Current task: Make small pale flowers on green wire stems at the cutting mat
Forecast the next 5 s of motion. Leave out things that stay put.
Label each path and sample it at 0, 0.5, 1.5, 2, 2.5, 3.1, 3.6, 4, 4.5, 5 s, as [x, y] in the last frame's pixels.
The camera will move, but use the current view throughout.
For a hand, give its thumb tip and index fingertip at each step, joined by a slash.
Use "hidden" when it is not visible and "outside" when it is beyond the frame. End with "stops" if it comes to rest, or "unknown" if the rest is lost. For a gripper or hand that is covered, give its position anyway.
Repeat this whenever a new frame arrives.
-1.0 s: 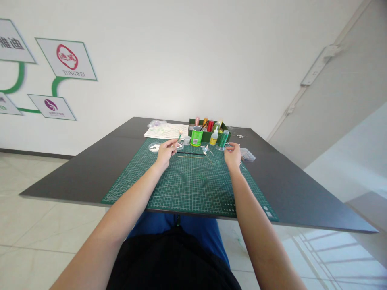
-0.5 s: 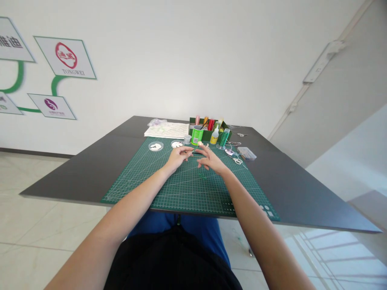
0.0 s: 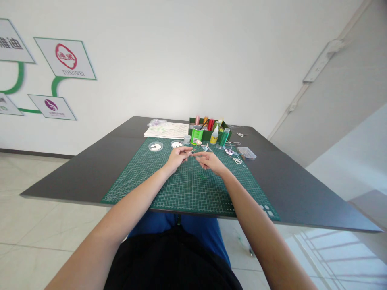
pale flower on green wire stem: [194, 147] [190, 143] [195, 149] [189, 143] [191, 149] [193, 159] [198, 163] [199, 167] [201, 168] [202, 168]
left hand: [193, 153]/[193, 150] [189, 151]/[189, 146] [194, 156]/[195, 152] [188, 151]/[188, 146] [186, 154]/[188, 152] [186, 160]/[191, 160] [191, 163]/[194, 164] [193, 165]/[196, 168] stops
right hand: [195, 159]/[191, 157] [199, 155]/[197, 157] [191, 166]/[187, 156] [194, 158]/[190, 156] [194, 163]/[188, 162] [195, 161]/[190, 161] [201, 153]/[196, 153] [205, 150]/[199, 148] [207, 148]/[202, 145] [208, 149]/[203, 145]

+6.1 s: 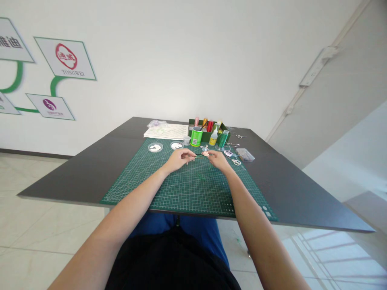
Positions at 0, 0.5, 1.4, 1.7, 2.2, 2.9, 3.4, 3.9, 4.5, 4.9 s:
pale flower on green wire stem: [201, 155] [196, 147] [187, 141] [186, 140] [183, 141] [185, 146] [189, 152] [193, 157] [194, 163] [199, 167]
left hand: [196, 159]/[195, 158] [191, 153]/[191, 151] [185, 147]/[185, 144] [183, 146]/[184, 143] [179, 146]/[181, 143] [179, 150]/[184, 149] [182, 154]/[186, 153] [186, 158]/[190, 159] [189, 162]/[189, 166] [193, 165]/[195, 166]
right hand: [205, 155]/[202, 155] [203, 158]/[199, 159] [200, 161]/[196, 162] [200, 162]/[196, 163] [197, 165]/[194, 167] [194, 168]/[189, 170] [193, 171]/[186, 173] [193, 169]/[186, 171] [195, 166]/[188, 166] [198, 160]/[192, 158]

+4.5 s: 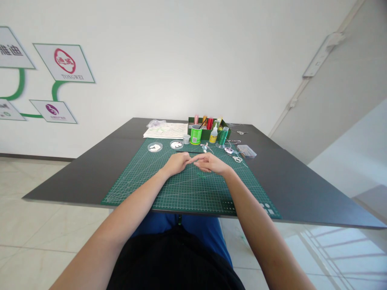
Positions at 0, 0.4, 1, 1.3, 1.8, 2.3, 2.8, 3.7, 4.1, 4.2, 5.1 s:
pale flower on green wire stem: [194, 161] [199, 165] [201, 166] [201, 167] [203, 166] [204, 162] [202, 158] [203, 158] [202, 156] [202, 156] [198, 152]
left hand: [189, 161]/[189, 165] [193, 163]/[195, 165] [194, 165]/[197, 166] [195, 165]/[198, 167] [196, 165]/[199, 166] [197, 163]/[198, 164] [195, 160]/[196, 160] [196, 159]/[197, 160] [195, 158]/[198, 157] [195, 157]/[198, 157] [193, 155]/[195, 154]
right hand: [194, 164]/[188, 165] [197, 158]/[191, 157] [202, 152]/[195, 149] [203, 152]/[197, 148] [204, 151]/[199, 147] [204, 151]/[199, 149] [202, 154]/[198, 153] [202, 159]/[198, 159] [201, 161]/[198, 158] [201, 161]/[198, 158] [212, 150]/[214, 147]

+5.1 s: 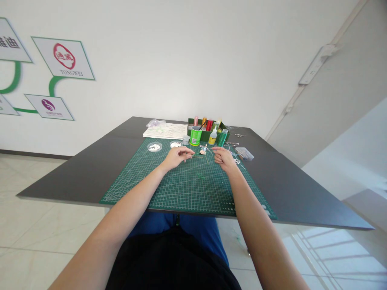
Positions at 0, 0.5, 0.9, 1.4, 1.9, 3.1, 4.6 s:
pale flower on green wire stem: [198, 153] [198, 152] [198, 154] [196, 163] [192, 160] [190, 157] [186, 150]
left hand: [193, 156]/[194, 155] [192, 156]/[193, 153] [193, 159]/[194, 157] [190, 161]/[193, 163] [184, 156]/[189, 159] [185, 155]/[187, 157] [180, 150]/[183, 151]
right hand: [211, 151]/[213, 149] [216, 150]/[216, 144] [217, 150]/[217, 143] [216, 151]/[215, 144] [216, 152]/[213, 144] [221, 146]/[224, 137] [223, 148]/[223, 135]

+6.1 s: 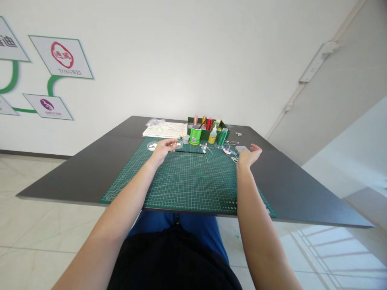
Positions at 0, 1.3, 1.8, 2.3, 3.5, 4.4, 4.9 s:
pale flower on green wire stem: [179, 139] [191, 147] [190, 148] [192, 155] [201, 173] [202, 177] [202, 160]
left hand: [178, 146]/[178, 142] [187, 152]/[188, 149] [185, 153]/[187, 151] [186, 158]/[188, 157] [195, 174]/[197, 173] [196, 177]/[197, 176] [196, 164]/[197, 162]

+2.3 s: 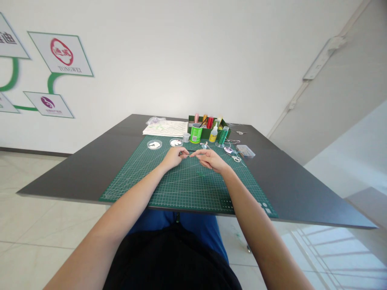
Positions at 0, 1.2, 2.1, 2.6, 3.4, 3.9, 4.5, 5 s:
pale flower on green wire stem: [192, 154] [202, 172] [203, 176] [203, 159] [188, 137] [183, 135] [177, 134] [174, 135]
left hand: [187, 156]/[189, 156] [195, 173]/[198, 172] [196, 176]/[198, 175] [196, 163]/[197, 161] [186, 145]/[185, 142] [182, 143]/[182, 138] [176, 142]/[176, 138] [173, 142]/[173, 138]
right hand: [196, 156]/[191, 158] [206, 144]/[203, 143] [214, 143]/[210, 140] [211, 147]/[208, 147] [208, 155]/[203, 156] [206, 156]/[202, 158] [204, 158]/[200, 161] [200, 162]/[197, 166]

